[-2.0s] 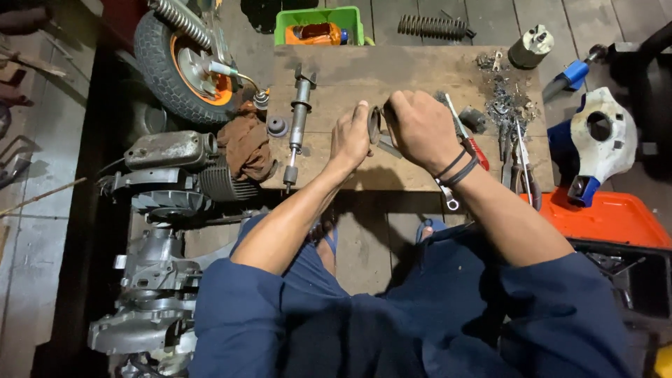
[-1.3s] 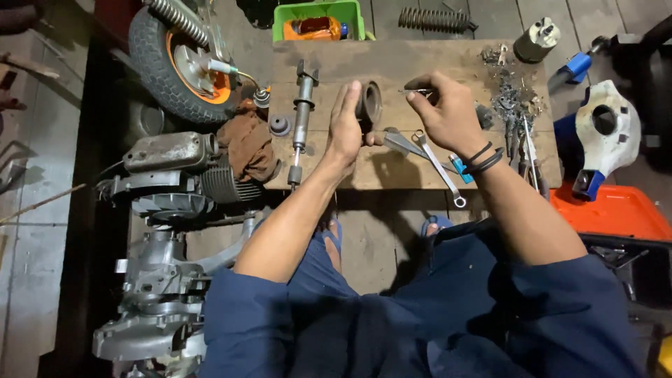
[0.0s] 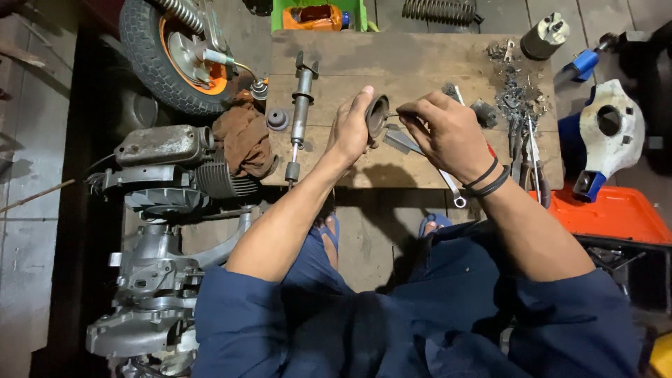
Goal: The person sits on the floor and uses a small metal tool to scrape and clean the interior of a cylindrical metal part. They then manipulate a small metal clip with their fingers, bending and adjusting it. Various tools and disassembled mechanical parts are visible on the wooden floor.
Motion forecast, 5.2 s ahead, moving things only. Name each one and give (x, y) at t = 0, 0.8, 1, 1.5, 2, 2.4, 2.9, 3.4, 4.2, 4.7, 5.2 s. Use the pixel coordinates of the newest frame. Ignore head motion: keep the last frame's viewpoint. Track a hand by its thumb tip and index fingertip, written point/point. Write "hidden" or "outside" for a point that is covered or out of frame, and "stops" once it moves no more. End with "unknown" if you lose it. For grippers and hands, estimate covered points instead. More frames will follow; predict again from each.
small metal scraping tool: (394, 116) (386, 129) (389, 129) (391, 128) (388, 136) (386, 136) (388, 137) (389, 132) (390, 128) (391, 123) (397, 113)
left hand: (367, 88)/(373, 105) (370, 89)/(378, 105) (371, 91)/(379, 107) (371, 93)/(378, 109) (376, 96)/(383, 111) (374, 93)/(380, 110) (376, 95)/(379, 115) (371, 97)/(378, 117) (374, 91)/(383, 105) (378, 94)/(386, 113) (379, 95)/(385, 113)
right hand: (404, 117)/(401, 109) (389, 137)/(394, 137) (393, 130)/(400, 127) (395, 134)/(396, 133) (391, 141)/(396, 138) (389, 140)/(391, 135) (391, 143)/(396, 135) (397, 137)/(401, 130) (394, 136)/(404, 130) (401, 130)/(412, 125) (408, 123)/(416, 116)

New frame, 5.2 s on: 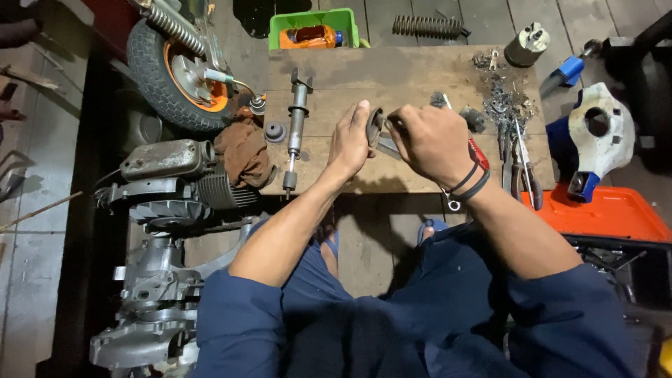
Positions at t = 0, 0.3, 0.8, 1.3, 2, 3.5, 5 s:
small metal scraping tool: (385, 119) (383, 125) (387, 115) (381, 134) (389, 126) (382, 131) (388, 121)
right hand: (396, 128)/(403, 121) (394, 129)/(403, 125) (400, 119)/(410, 120) (398, 131)/(403, 133) (397, 136)/(404, 126) (390, 132)/(389, 127) (399, 120)/(406, 126)

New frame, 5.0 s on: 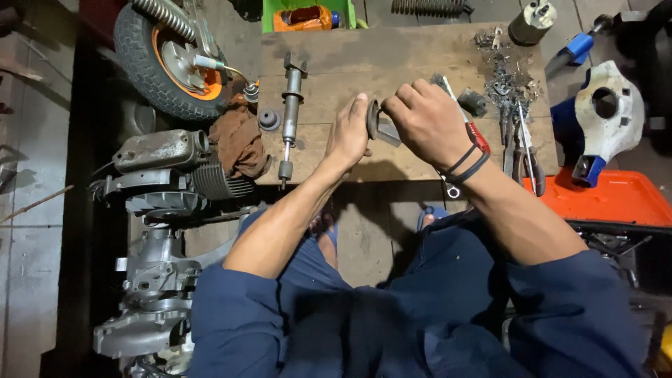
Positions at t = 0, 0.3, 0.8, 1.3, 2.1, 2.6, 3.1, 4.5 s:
cylindrical metal cup: (373, 119) (370, 120) (365, 118) (365, 115) (357, 111) (367, 114) (370, 117) (373, 116)
small metal scraping tool: (381, 106) (388, 96) (375, 111) (378, 118) (370, 129) (374, 125) (378, 114) (381, 110)
left hand: (363, 94)/(374, 115) (360, 94)/(374, 120) (358, 92)/(365, 105) (359, 92)/(369, 107) (347, 88)/(352, 88) (359, 92)/(369, 107) stops
right hand: (393, 105)/(400, 110) (397, 96)/(399, 96) (383, 110)/(392, 115) (386, 119)/(395, 114) (379, 132)/(378, 127) (377, 131)/(383, 122) (388, 121)/(398, 114) (392, 116)/(396, 112)

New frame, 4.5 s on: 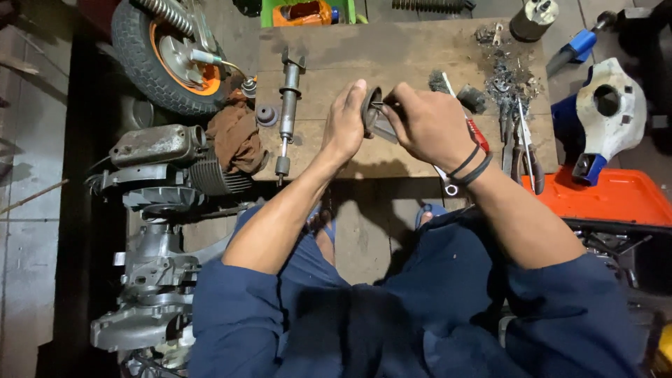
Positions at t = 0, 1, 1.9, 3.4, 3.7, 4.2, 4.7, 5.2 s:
cylindrical metal cup: (371, 110) (348, 100) (353, 101) (366, 111) (365, 113) stops
small metal scraping tool: (379, 104) (394, 77) (379, 88) (394, 94) (395, 94) (395, 95) (389, 94) (390, 90)
left hand: (360, 82)/(369, 99) (342, 78)/(349, 81) (376, 91)/(373, 88) (388, 108)/(383, 104) (390, 109)/(389, 109) (390, 112)/(387, 106) (383, 110)/(381, 103) (386, 106)/(385, 99)
right hand: (390, 110)/(394, 106) (403, 88)/(401, 76) (385, 97)/(390, 91) (402, 91)/(403, 93) (404, 88)/(406, 89) (401, 98)/(402, 94) (410, 100)/(405, 93) (412, 87)/(417, 86)

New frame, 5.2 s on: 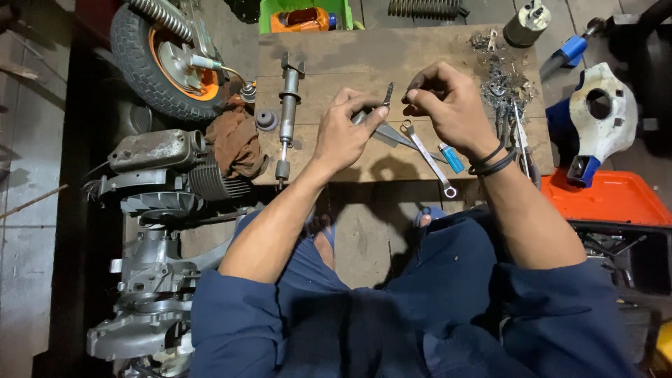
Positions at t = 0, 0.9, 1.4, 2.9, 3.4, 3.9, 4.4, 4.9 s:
right hand: (410, 92)/(415, 91) (404, 93)/(407, 92) (402, 96)/(406, 92) (400, 99)/(406, 103) (397, 100)/(400, 102) (403, 99)/(410, 85) (399, 102)/(407, 88) (399, 107)/(406, 96)

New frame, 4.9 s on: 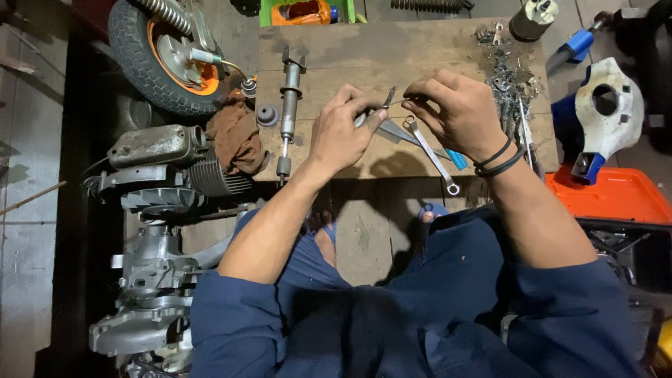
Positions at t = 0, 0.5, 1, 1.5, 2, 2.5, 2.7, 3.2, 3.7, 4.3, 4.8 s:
left hand: (386, 111)/(381, 108) (373, 120)/(383, 109) (370, 123)/(379, 116) (377, 123)/(379, 121) (377, 122)/(378, 115) (379, 123)/(383, 111) (378, 121)/(383, 111) (375, 122)/(379, 113) (380, 123)/(382, 113) stops
right hand: (403, 103)/(410, 91) (407, 103)/(411, 102) (407, 106)/(407, 111) (400, 107)/(397, 103) (400, 110)/(403, 108) (402, 104)/(404, 107) (404, 100)/(401, 93) (401, 109)/(398, 103) stops

